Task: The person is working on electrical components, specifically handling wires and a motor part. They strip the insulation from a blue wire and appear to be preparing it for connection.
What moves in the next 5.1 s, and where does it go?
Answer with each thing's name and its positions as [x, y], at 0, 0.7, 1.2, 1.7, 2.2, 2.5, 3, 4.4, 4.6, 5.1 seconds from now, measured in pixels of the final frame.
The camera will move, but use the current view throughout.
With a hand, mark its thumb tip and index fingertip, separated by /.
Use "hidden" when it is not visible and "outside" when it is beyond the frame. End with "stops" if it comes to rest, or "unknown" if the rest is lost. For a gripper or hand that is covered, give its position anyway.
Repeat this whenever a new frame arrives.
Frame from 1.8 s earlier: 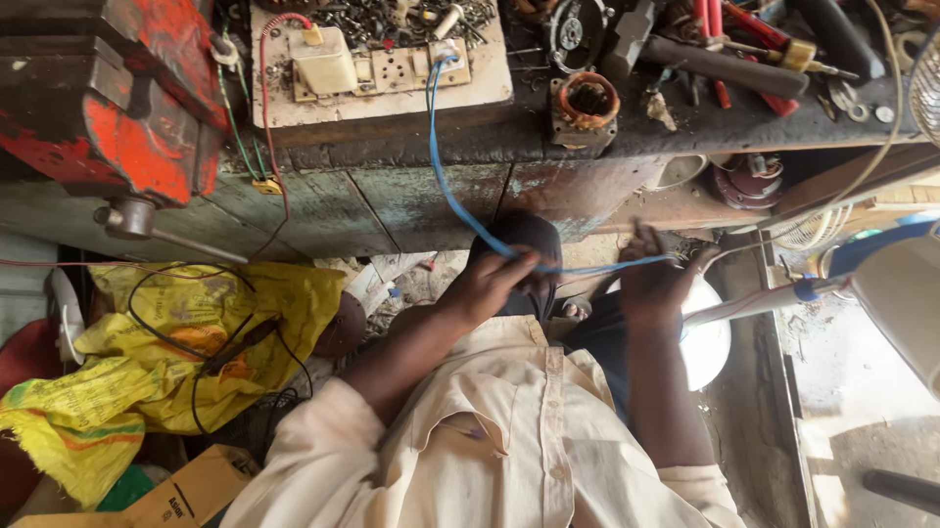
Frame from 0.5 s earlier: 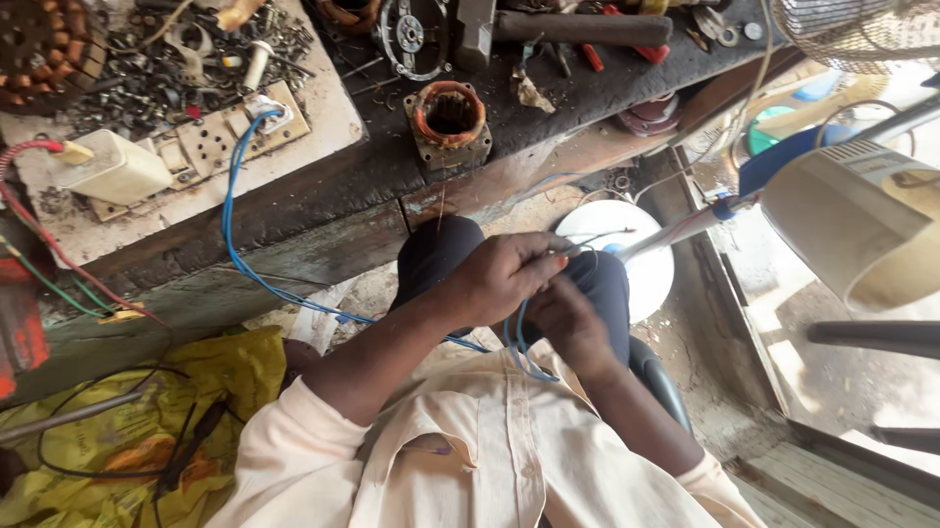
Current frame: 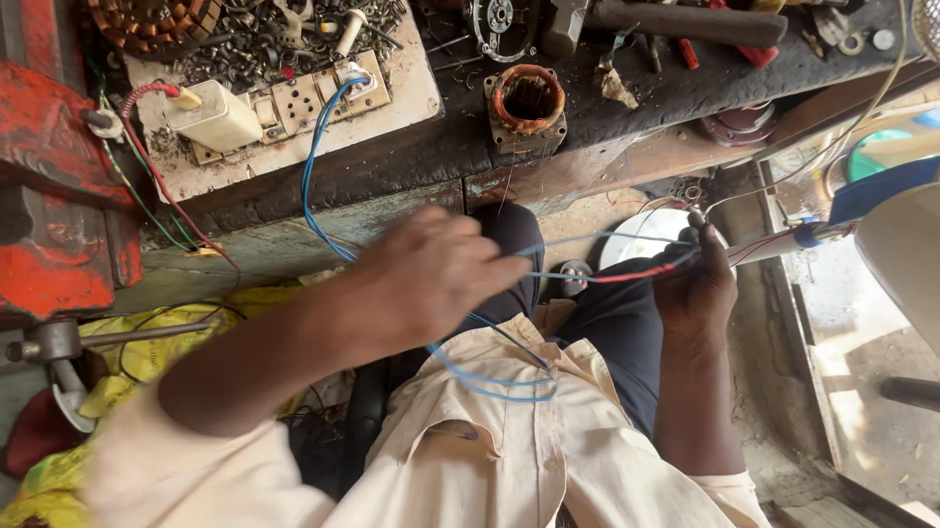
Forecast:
blue twin-lead wire: [448, 364] [355, 270] [366, 286] [368, 273] [402, 261] [396, 249] [362, 272] [408, 269] [410, 260] [379, 167]
left hand: [488, 270]/[517, 262] [136, 312]/[209, 254] [220, 383]/[243, 346] [363, 394]/[377, 316] [584, 334]/[591, 295] [618, 284]/[611, 238] [646, 262]/[640, 231] [688, 293]/[691, 264] [656, 294]/[663, 262] [418, 210]/[416, 195]
right hand: [711, 230]/[697, 218] [727, 221]/[719, 218] [709, 232]/[698, 224] [629, 276]/[633, 267] [599, 277]/[608, 268] [602, 277]/[610, 268] [577, 318]/[574, 295] [623, 348]/[614, 332] [668, 303]/[664, 284] [747, 240]/[732, 219]

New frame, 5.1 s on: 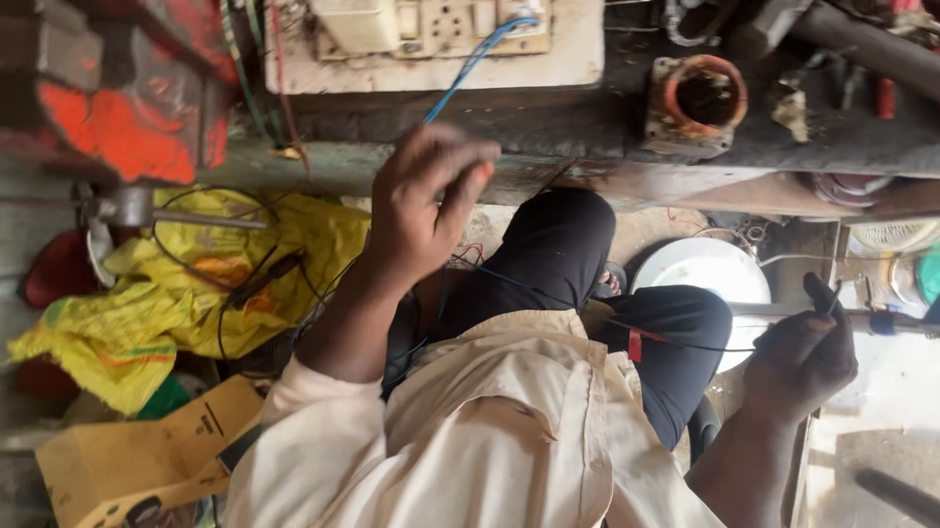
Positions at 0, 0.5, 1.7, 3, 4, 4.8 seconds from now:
blue twin-lead wire: [448, 94] [433, 185] [438, 176] [466, 239] [424, 169] [423, 174]
left hand: [486, 166]/[492, 147] [579, 220]/[597, 198] [582, 244]/[598, 220] [527, 102]/[512, 102] [579, 179]/[585, 165] [584, 182]/[589, 172]
right hand: [825, 320]/[807, 286] [748, 317]/[751, 296] [654, 272]/[669, 254] [695, 289]/[723, 285] [717, 255]/[729, 253] [693, 243]/[701, 241]

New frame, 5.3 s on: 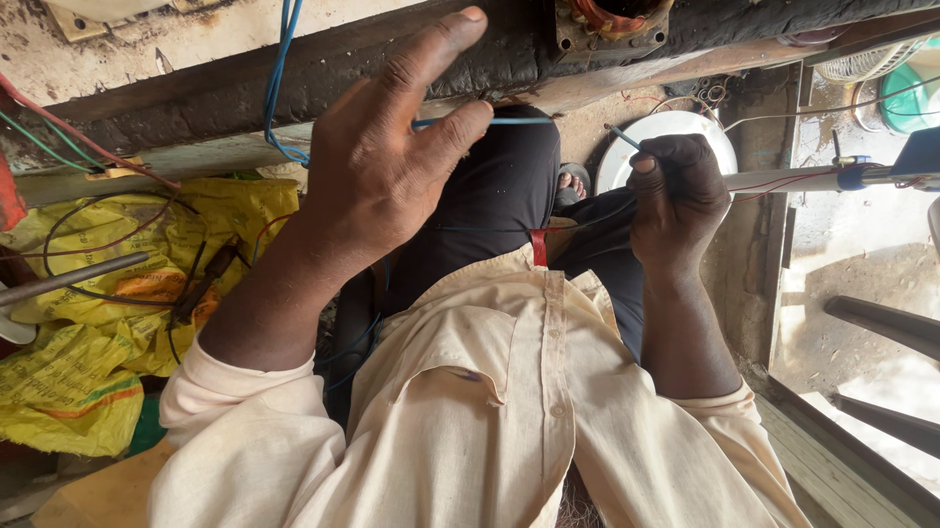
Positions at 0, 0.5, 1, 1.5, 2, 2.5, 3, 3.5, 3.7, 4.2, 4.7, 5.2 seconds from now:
left hand: [471, 122]/[480, 109] [488, 120]/[497, 102] [468, 98]/[482, 99] [491, 109]/[487, 100] [490, 110]/[487, 99] [488, 111]/[486, 93] outside [513, 8]/[508, 5] stops

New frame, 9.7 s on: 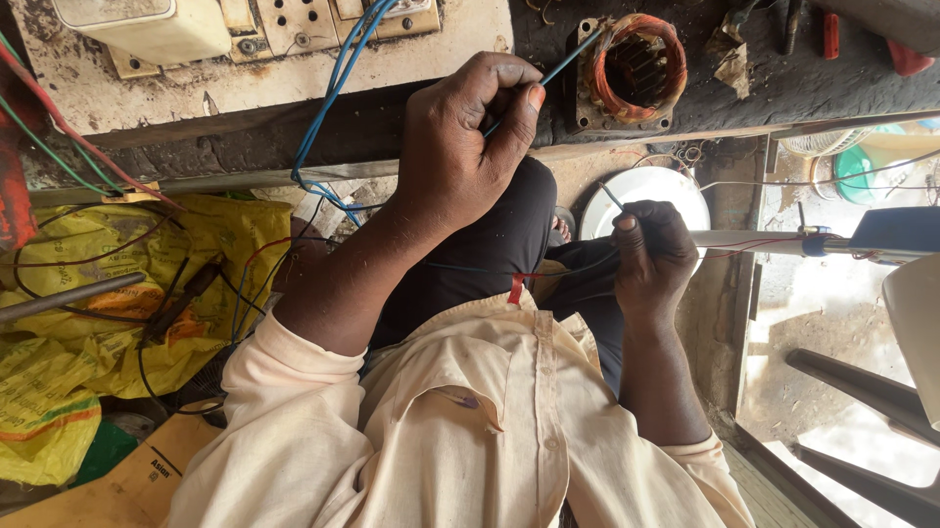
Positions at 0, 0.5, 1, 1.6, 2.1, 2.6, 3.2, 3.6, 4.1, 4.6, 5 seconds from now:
blue twin-lead wire: [303, 183] [301, 183] [303, 182] [302, 181] [301, 183] [301, 183] [306, 178] [301, 167] [297, 160] [315, 175] [337, 155]
left hand: [538, 92]/[533, 88] [541, 93]/[536, 89] [543, 96]/[537, 92] [542, 94]/[537, 91] [542, 97]/[537, 92] [542, 97]/[537, 92] [545, 89]/[537, 84] [529, 78]/[525, 72] [526, 87]/[523, 75] [529, 112]/[528, 99] [531, 113]/[530, 94]
right hand: [622, 217]/[627, 213] [621, 216]/[626, 213] [620, 215]/[626, 212] [619, 215]/[625, 212] [620, 214]/[625, 210] [614, 215]/[619, 211] [627, 245]/[630, 239] [648, 271]/[655, 253] [638, 295]/[652, 272] [707, 246]/[731, 228] [710, 203]/[723, 191]

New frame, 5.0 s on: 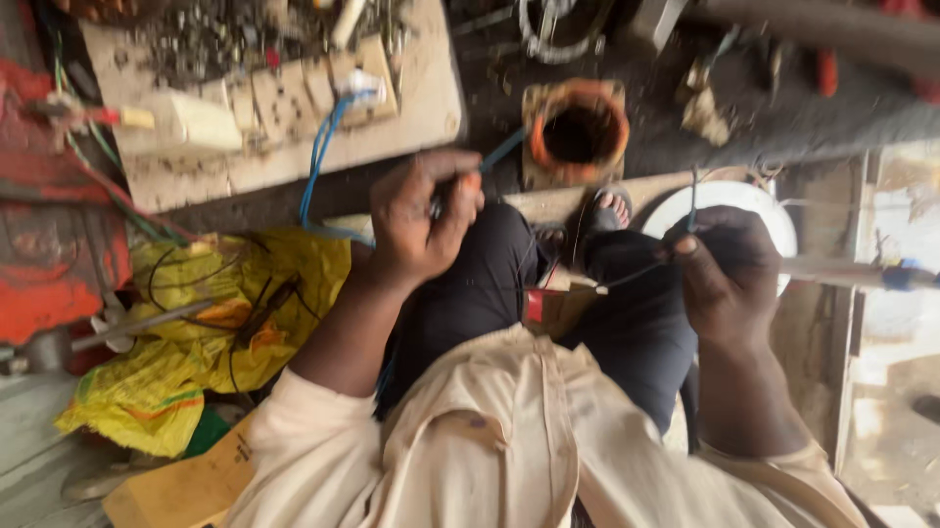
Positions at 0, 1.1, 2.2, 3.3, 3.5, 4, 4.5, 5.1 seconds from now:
blue twin-lead wire: [311, 224] [311, 284] [301, 242] [316, 248] [334, 249] [326, 243] [324, 243] [332, 242]
left hand: [467, 178]/[468, 161] [466, 307]/[481, 297] [377, 266]/[394, 267] [401, 295]/[412, 292] [440, 295]/[447, 297] [478, 324]/[484, 319] [470, 319]/[482, 322] [468, 318]/[469, 314]
right hand: [679, 239]/[693, 227] [467, 342]/[467, 339] [385, 175]/[357, 145] [470, 214]/[451, 178] [529, 326]/[515, 310] [521, 347]/[517, 333] [527, 336]/[520, 324] [553, 327]/[573, 300]

